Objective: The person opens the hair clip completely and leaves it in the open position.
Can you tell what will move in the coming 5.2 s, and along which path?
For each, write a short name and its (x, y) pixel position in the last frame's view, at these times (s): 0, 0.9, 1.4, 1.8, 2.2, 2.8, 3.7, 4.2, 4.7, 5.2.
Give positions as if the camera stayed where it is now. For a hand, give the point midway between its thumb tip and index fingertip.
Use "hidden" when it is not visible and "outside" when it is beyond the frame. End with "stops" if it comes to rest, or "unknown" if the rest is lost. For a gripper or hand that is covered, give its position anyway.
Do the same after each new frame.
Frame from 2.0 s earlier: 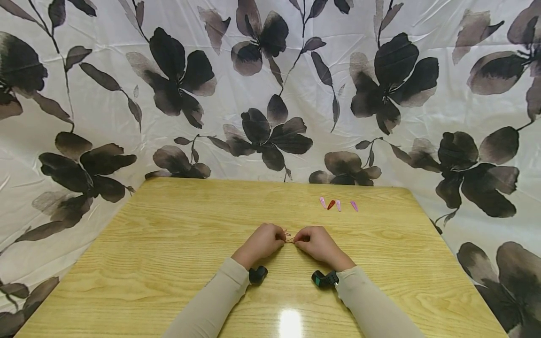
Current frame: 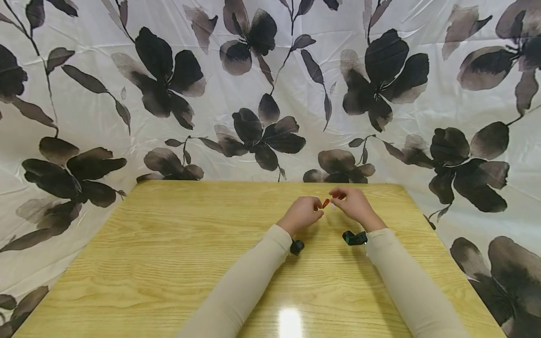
left hand: (313, 209) (325, 206) (329, 207) (333, 207) (333, 207) (337, 204) (337, 204) (339, 203) (337, 208) (332, 211)
right hand: (321, 196) (335, 191) (335, 192) (334, 194) (334, 196) (336, 196) (340, 201) (341, 201) (345, 207) (344, 209)

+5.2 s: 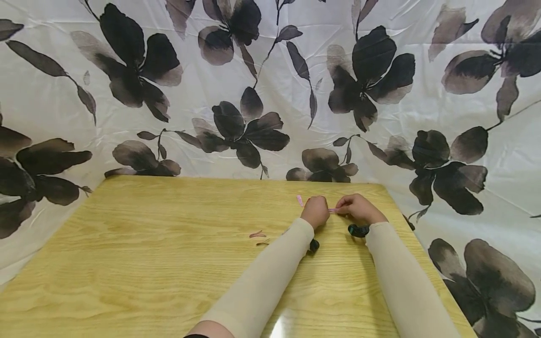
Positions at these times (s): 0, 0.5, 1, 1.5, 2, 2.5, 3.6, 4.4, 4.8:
pink snap hair clip: (334, 210) (326, 212) (317, 214) (303, 217) (293, 219) (285, 224) (276, 231) stops
left hand: (315, 211) (310, 210) (302, 212) (289, 215) (281, 217) (273, 222) (264, 229) stops
right hand: (327, 210) (321, 213) (312, 213) (298, 216) (289, 218) (279, 223) (271, 231) stops

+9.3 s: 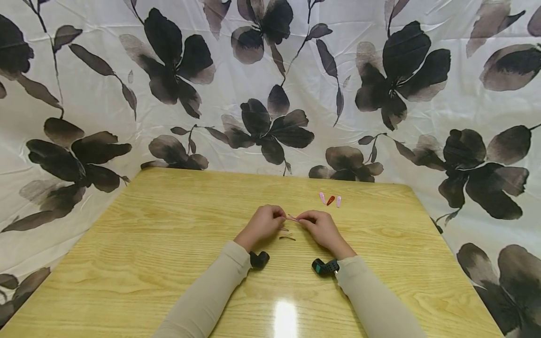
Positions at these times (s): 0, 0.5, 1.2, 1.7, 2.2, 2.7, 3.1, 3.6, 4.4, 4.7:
left hand: (278, 218) (273, 219) (272, 221) (272, 222) (273, 220) (274, 218) (284, 209) (295, 205) (308, 200) (313, 200)
right hand: (289, 219) (284, 218) (284, 221) (284, 221) (284, 219) (286, 219) (294, 210) (301, 200) (314, 190) (317, 190)

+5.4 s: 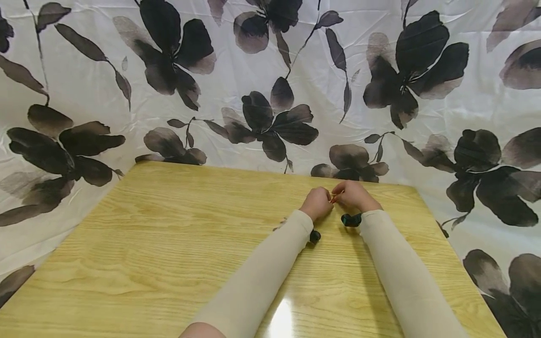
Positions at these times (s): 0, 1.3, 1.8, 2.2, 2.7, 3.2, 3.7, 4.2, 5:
red snap hair clip: (333, 199) (333, 198) (329, 200) (321, 201) (311, 206) (300, 210) (296, 215) stops
left hand: (321, 204) (319, 200) (314, 198) (307, 200) (298, 203) (286, 209) (283, 214) stops
right hand: (326, 196) (327, 196) (323, 198) (316, 201) (306, 206) (296, 210) (292, 214) stops

